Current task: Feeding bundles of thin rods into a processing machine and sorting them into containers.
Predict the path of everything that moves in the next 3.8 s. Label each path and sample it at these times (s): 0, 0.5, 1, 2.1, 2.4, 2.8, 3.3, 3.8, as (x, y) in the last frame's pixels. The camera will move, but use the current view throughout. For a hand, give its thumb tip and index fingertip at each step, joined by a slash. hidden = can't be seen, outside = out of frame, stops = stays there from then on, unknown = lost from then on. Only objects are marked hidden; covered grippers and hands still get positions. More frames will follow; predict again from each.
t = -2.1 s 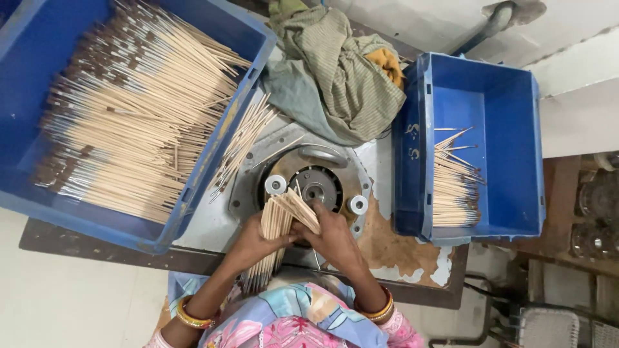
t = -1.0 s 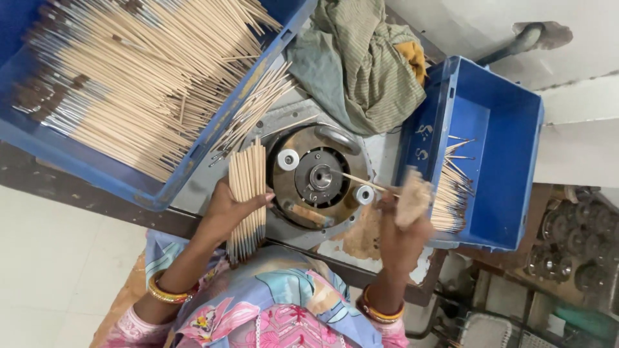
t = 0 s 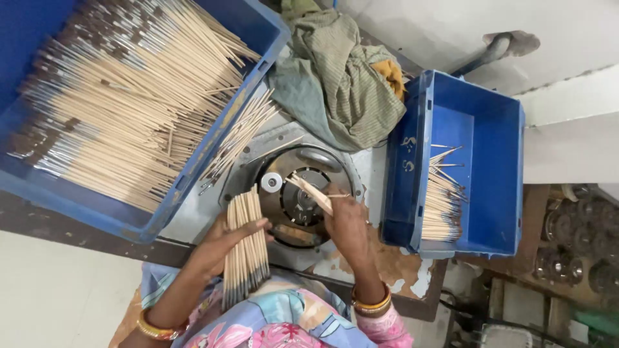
thick bundle of wooden paintbrushes: (246, 246) (259, 226) (239, 243) (260, 234) (251, 242) (249, 238) (247, 238) (269, 233)
small bunch of wooden paintbrushes: (317, 196) (291, 226) (314, 192) (298, 230) (319, 197) (333, 199) (319, 196) (303, 237)
left hand: (262, 224)/(260, 216) (277, 237)/(274, 208) (253, 232)/(255, 221) (280, 244)/(277, 220) (269, 228)/(266, 214) (271, 236)/(267, 216) (264, 226)/(264, 215) (282, 245)/(287, 222)
right hand: (328, 208)/(329, 188) (288, 236)/(290, 222) (318, 200)/(320, 190) (294, 242)/(299, 226) (334, 208)/(335, 187) (326, 203)/(328, 191) (331, 206)/(332, 186) (297, 245)/(296, 223)

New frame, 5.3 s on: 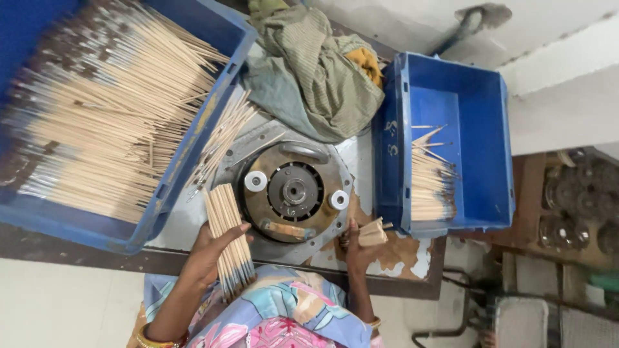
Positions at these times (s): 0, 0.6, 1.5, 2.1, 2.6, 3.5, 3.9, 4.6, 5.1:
small bunch of wooden paintbrushes: (370, 234) (436, 212) hidden hidden hidden hidden hidden hidden hidden
small bunch of wooden paintbrushes: hidden hidden (308, 195) (300, 214) (300, 189) (314, 193) (309, 188) (343, 213) (306, 192)
left hand: (241, 230)/(238, 222) (243, 232)/(241, 224) (240, 233)/(239, 225) (252, 240)/(248, 222) (235, 238)/(235, 230) (252, 241)/(250, 226) (251, 230)/(247, 224) (262, 231)/(257, 222) (245, 236)/(243, 226)
right hand: (356, 226)/(362, 234) (433, 205)/(435, 194) (304, 196)/(306, 199) (301, 227)/(300, 224) (295, 195)/(294, 190) (302, 204)/(297, 199) (329, 204)/(322, 192) (334, 218)/(329, 213) (303, 198)/(301, 193)

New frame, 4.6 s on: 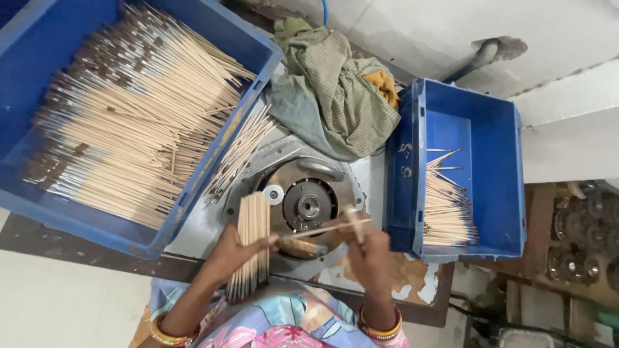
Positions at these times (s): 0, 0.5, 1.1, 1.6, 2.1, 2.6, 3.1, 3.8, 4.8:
thick bundle of wooden paintbrushes: (251, 245) (242, 249) (244, 253) (251, 252) (235, 249) (249, 243) (237, 245) (234, 244) (238, 241)
small bunch of wooden paintbrushes: (356, 227) (319, 206) (314, 203) (285, 238) (303, 202) (341, 214) (306, 204) (301, 202) (312, 204)
left hand: (274, 240)/(269, 231) (258, 244)/(255, 235) (256, 240)/(255, 230) (271, 250)/(270, 233) (248, 237)/(249, 227) (272, 238)/(269, 227) (251, 239)/(251, 229) (245, 233)/(245, 224) (251, 239)/(249, 226)
right hand: (346, 232)/(342, 227) (316, 211)/(315, 205) (327, 215)/(326, 210) (294, 249)/(290, 242) (313, 210)/(313, 204) (331, 228)/(328, 220) (308, 211)/(308, 207) (311, 211)/(312, 197) (312, 211)/(310, 202)

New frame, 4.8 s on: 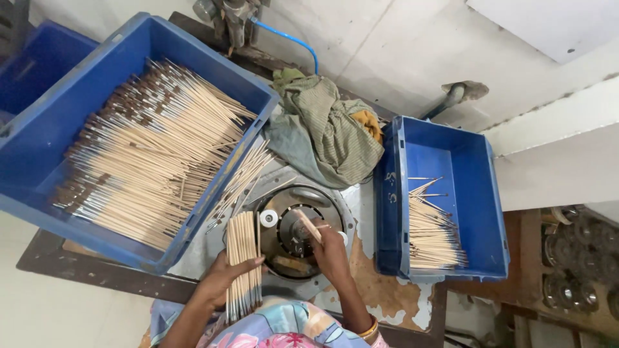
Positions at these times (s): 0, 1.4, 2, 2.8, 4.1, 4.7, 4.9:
small bunch of wooden paintbrushes: (310, 227) (305, 226) (336, 240) (312, 247) (302, 233) stops
left hand: (256, 263)/(253, 252) (255, 255)/(253, 247) (270, 266)/(264, 250) (274, 270)/(273, 251) (256, 270)/(257, 262) (260, 260)/(258, 251) (252, 262)/(253, 255)
right hand: (311, 234)/(309, 225) (315, 238)/(317, 225) (326, 250)/(324, 240) (307, 257)/(305, 248) (307, 239)/(309, 230) (320, 247)/(317, 226) (312, 239)/(313, 224)

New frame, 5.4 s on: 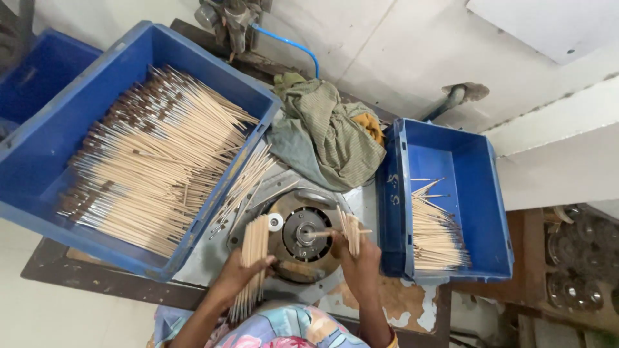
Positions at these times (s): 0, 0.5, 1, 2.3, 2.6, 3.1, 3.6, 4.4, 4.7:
thick bundle of wooden paintbrushes: (251, 266) (249, 266) (246, 272) (244, 271) (254, 269) (244, 271) (258, 271) (269, 263) (249, 274)
small bunch of wooden paintbrushes: (351, 235) (318, 233) (303, 232) (307, 229) (309, 246) (307, 230) (312, 257) (292, 264) (307, 234)
left hand: (273, 262)/(266, 258) (265, 266)/(264, 257) (261, 258)/(261, 252) (258, 264)/(258, 256) (275, 272)/(270, 257) (256, 265)/(257, 256) (281, 271)/(278, 257) (282, 276)/(282, 257) (262, 259)/(261, 254)
right hand: (336, 239)/(338, 234) (318, 243)/(310, 232) (321, 246)/(316, 224) (316, 240)/(317, 221) (300, 258)/(298, 240) (319, 240)/(319, 227) (306, 270)/(308, 253) (296, 277)/(294, 264) (322, 243)/(320, 230)

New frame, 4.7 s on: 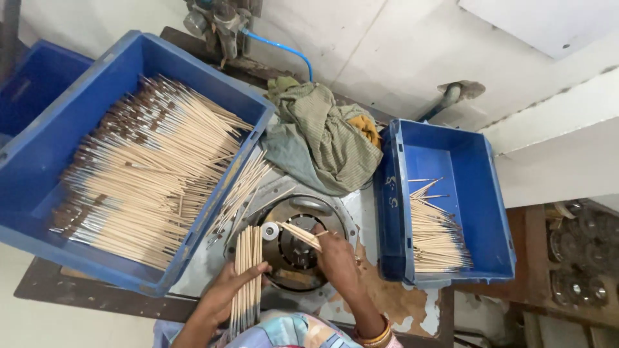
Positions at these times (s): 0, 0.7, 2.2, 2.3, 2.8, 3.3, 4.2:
thick bundle of wooden paintbrushes: (247, 278) (254, 273) (259, 276) (260, 277) (251, 283) (248, 271) (271, 276)
small bunch of wooden paintbrushes: (304, 237) (348, 241) (293, 264) (297, 270) (307, 242) (328, 238) (322, 240)
left hand: (259, 264)/(259, 258) (274, 270)/(269, 256) (278, 283)/(274, 267) (280, 283)/(277, 268) (263, 274)/(264, 268) (268, 266)/(265, 259) (288, 277)/(286, 268)
right hand: (319, 246)/(316, 233) (331, 247)/(331, 237) (287, 276)/(290, 260) (296, 280)/(296, 270) (315, 249)/(315, 238) (331, 250)/(335, 235) (309, 248)/(311, 253)

